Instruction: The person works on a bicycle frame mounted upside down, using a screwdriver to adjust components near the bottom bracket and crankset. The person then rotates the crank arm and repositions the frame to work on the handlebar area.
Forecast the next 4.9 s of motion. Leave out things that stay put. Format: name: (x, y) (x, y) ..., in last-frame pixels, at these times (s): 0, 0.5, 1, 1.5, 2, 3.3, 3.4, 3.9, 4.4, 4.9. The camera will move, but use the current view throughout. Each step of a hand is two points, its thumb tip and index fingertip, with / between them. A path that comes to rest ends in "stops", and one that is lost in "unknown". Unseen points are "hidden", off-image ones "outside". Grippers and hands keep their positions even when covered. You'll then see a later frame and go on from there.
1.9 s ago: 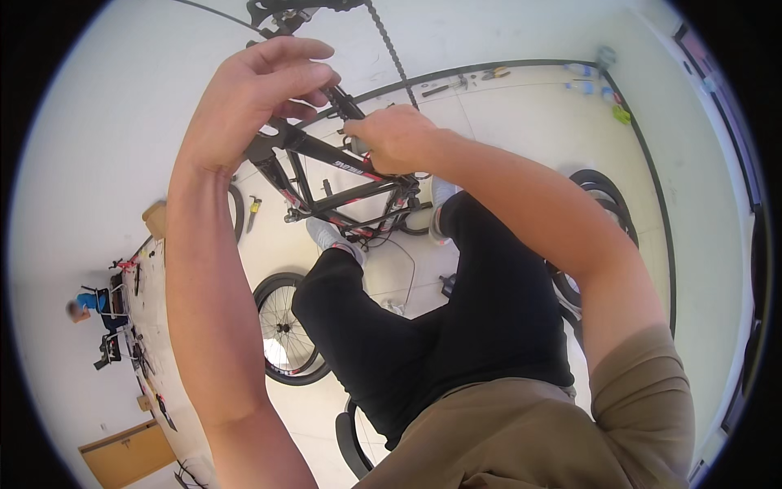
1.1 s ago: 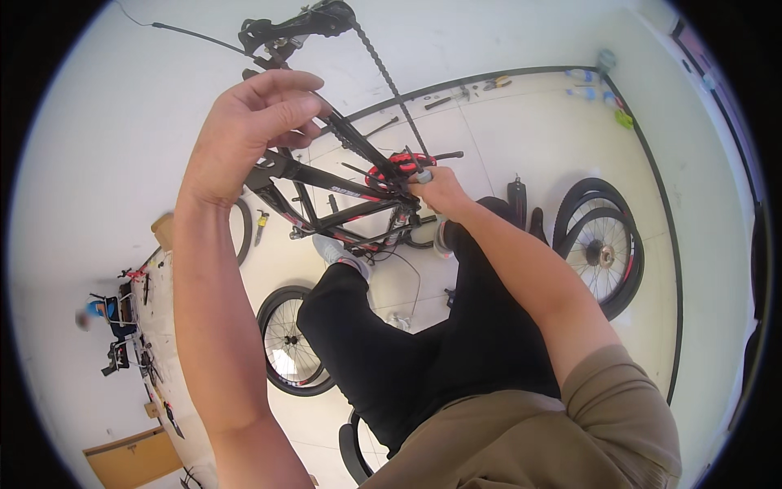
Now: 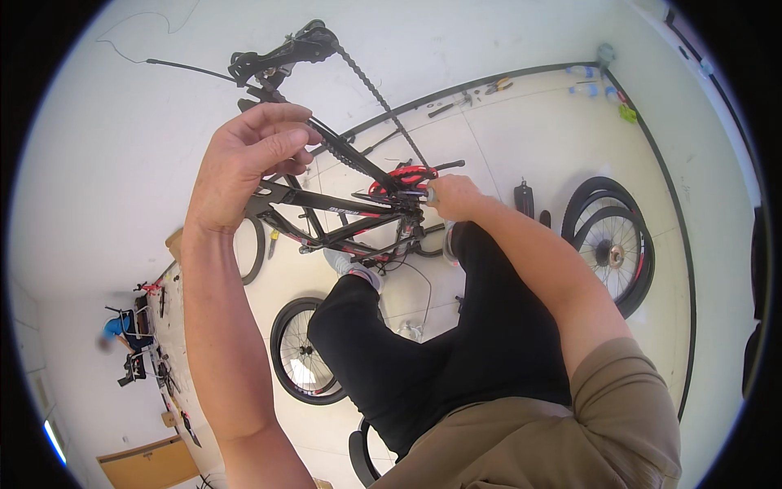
black and red bicycle frame: (364, 202) (370, 204) (372, 204) (369, 212) (352, 216) (368, 197) (368, 196) (377, 193) (381, 192) (388, 206)
grey-handled screwdriver: (429, 194) (460, 199) (497, 223) (516, 214) (534, 175) (533, 214) (530, 213) (527, 189) (458, 199) (422, 198)
black cable housing: (397, 187) (436, 200) (459, 212) (478, 205) (483, 177) (480, 207) (480, 207) (478, 191) (428, 195) hidden
left hand: (303, 130)/(308, 116) (306, 135)/(310, 118) (303, 133)/(310, 117) (304, 133)/(307, 118) (308, 123)/(311, 114) (382, 192)/(390, 196) (384, 191)/(390, 196) (399, 209)/(391, 208) (397, 209)/(392, 205) (405, 214)/(400, 209)
right hand: (435, 203)/(436, 196) (468, 205)/(469, 197) (503, 229)/(504, 219) (520, 223)/(523, 213) (529, 180)/(535, 176) (521, 220)/(526, 216) (520, 220)/(525, 217) (520, 196)/(525, 188) (449, 205)/(453, 201) (413, 211)/(418, 205)

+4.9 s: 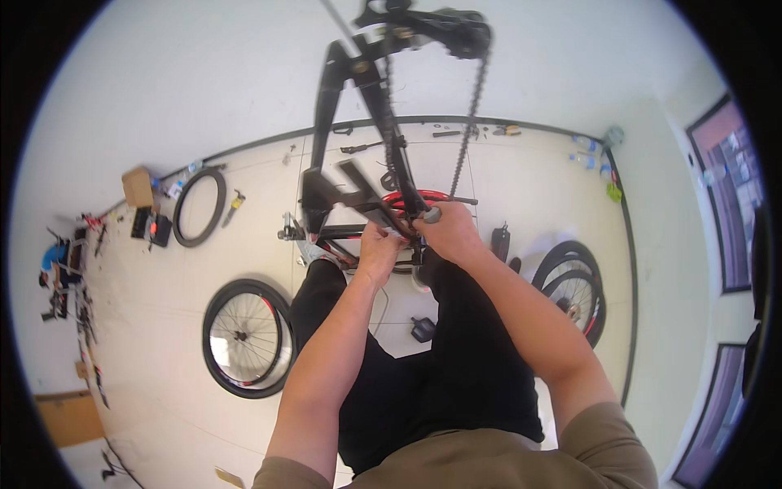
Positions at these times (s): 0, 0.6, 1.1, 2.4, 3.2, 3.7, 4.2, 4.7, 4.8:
black and red bicycle frame: (389, 210) (423, 183) (403, 203) (405, 197) (407, 203) stops
grey-handled screwdriver: (431, 214) (477, 219) (453, 223) (441, 228) (449, 228) (445, 225) (454, 224) (435, 229) (439, 226)
black cable housing: hidden hidden hidden hidden (479, 208) (485, 207) (511, 225) (483, 211) (485, 214)
left hand: (404, 224)/(399, 216) (431, 216)/(425, 204) (415, 227)/(417, 216) (412, 231)/(421, 225) (409, 229)/(416, 217) (404, 228)/(404, 221) (403, 231)/(407, 220) stops
right hand: (419, 224)/(424, 219) (459, 228)/(454, 218) (438, 228)/(438, 216) (433, 233)/(433, 224) (429, 223)/(434, 219) (427, 224)/(433, 219) (435, 223)/(442, 218) (419, 233)/(421, 225) (419, 229)/(421, 224)

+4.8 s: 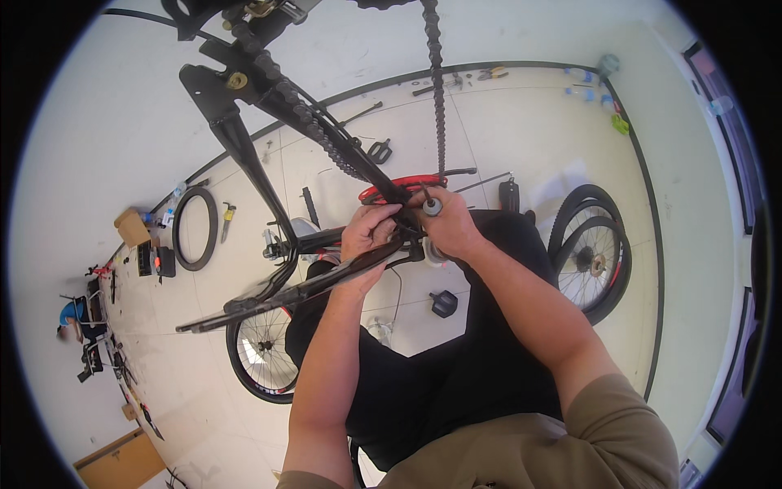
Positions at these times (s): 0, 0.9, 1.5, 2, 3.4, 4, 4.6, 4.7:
black and red bicycle frame: (387, 192) (388, 195) (390, 186) (388, 192) (367, 184) (372, 191) stops
grey-handled screwdriver: (431, 205) (431, 208) (452, 197) (447, 198) (435, 193) (415, 202) (419, 195) (429, 192)
black cable housing: (481, 182) (470, 209) (495, 208) (503, 183) (498, 201) (487, 201) (491, 207) (493, 212)
left hand: (392, 223)/(397, 207) (389, 218)/(390, 206) (391, 214)/(394, 201) (388, 220)/(392, 208) (379, 208)/(385, 218) (378, 217)/(384, 218) stops
right hand: (410, 214)/(411, 208) (427, 217)/(425, 203) (439, 200)/(444, 196) (442, 201)/(438, 193) (430, 201)/(428, 192) (418, 213)/(409, 197) (420, 210)/(415, 195) (424, 205)/(420, 193)

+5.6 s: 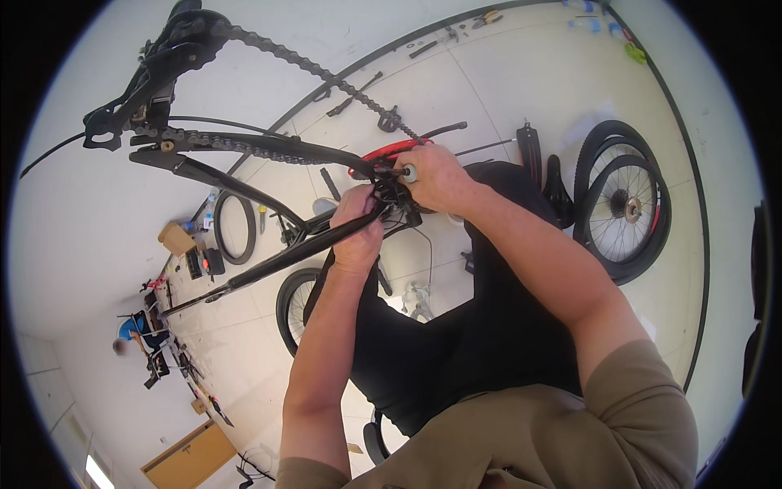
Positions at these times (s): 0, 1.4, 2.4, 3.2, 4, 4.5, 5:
black cable housing: (484, 147) (359, 205) (324, 188) (307, 200) (314, 205) (312, 213) (318, 222)
left hand: (369, 197)/(371, 187) (353, 189)/(355, 183) (361, 180)/(360, 181) (335, 186)/(331, 183) (360, 189)/(360, 182) (360, 190)/(356, 185) (367, 198)/(360, 192)
right hand: (405, 177)/(403, 173) (396, 188)/(394, 180) (400, 185)/(398, 178) (397, 184)/(396, 174) (395, 187)/(392, 177) stops

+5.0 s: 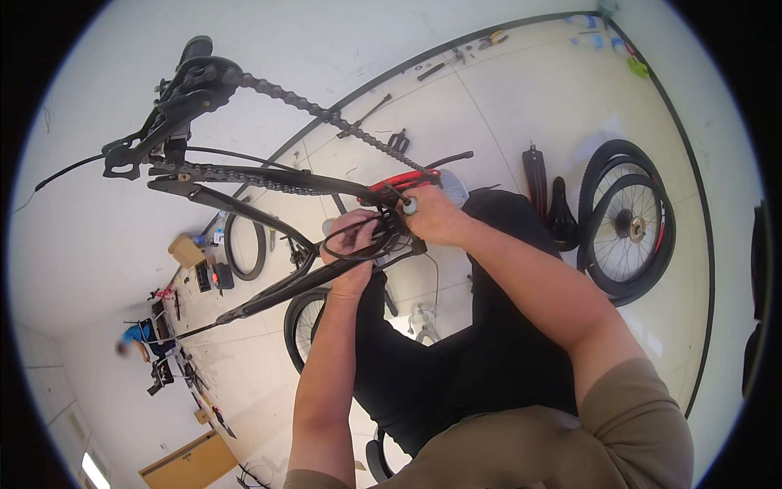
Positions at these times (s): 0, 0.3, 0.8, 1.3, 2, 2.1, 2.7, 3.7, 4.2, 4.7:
black and red bicycle frame: (364, 194) (365, 192) (366, 193) (366, 193) (366, 193) (366, 193) (368, 194) (366, 195) (366, 204) (376, 210)
grey-handled screwdriver: (408, 204) (410, 204) (409, 206) (408, 204) (410, 204) (410, 204) (414, 195) (414, 197) (427, 194) (438, 203)
black cable housing: (326, 244) (337, 246) (330, 235) (329, 246) (313, 228) (313, 219) (313, 232) (304, 238) (316, 196) (330, 169)
left hand: (373, 223)/(367, 217) (374, 224)/(369, 218) (374, 218)/(368, 212) (374, 222)/(365, 220) (373, 219)/(361, 209) (376, 218)/(362, 205) (374, 218)/(370, 211) (314, 224)/(280, 218) (378, 268)/(375, 255) (228, 259)/(201, 234)
right hand: (402, 218)/(398, 204) (399, 215)/(396, 205) (399, 220)/(395, 208) (403, 219)/(396, 213) (404, 220)/(396, 205) (404, 220)/(397, 205) (408, 219)/(393, 214) (407, 219)/(393, 216) (416, 213)/(410, 208) (429, 204)/(423, 197)

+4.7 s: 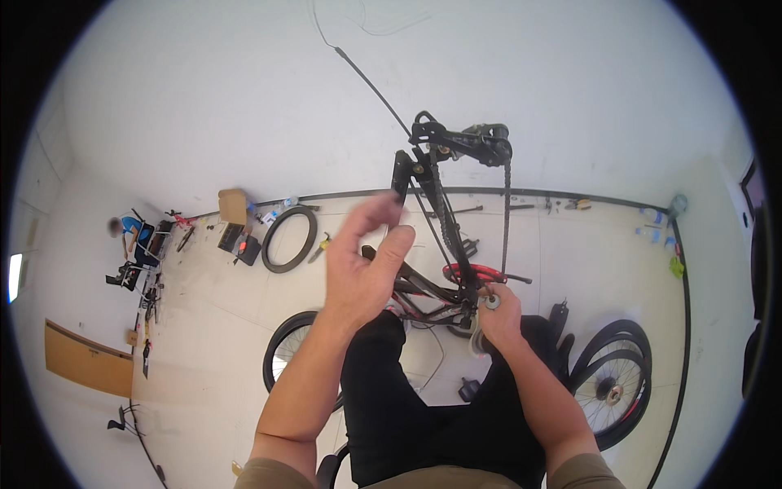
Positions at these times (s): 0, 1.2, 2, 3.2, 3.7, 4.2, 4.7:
black and red bicycle frame: (446, 281) (440, 277) (457, 290) (449, 300) (441, 300) stops
grey-handled screwdriver: (491, 301) (515, 304) (558, 303) (546, 313) (545, 311) (536, 313) (543, 312)
black cable housing: (434, 232) (481, 254) (550, 278) (511, 290) (506, 288) (487, 293) (507, 289)
left hand: (399, 231)/(387, 202) (432, 200)/(422, 209) (386, 203)/(383, 206) (374, 226)/(386, 236) (387, 229)/(389, 229) (401, 229)/(395, 228) (398, 227)/(393, 227)
right hand: (484, 298)/(484, 291) (489, 295)/(489, 287) (526, 285)/(519, 280) (504, 321)/(515, 314) (506, 318)/(515, 315) (498, 321)/(510, 322) (506, 320)/(514, 317)

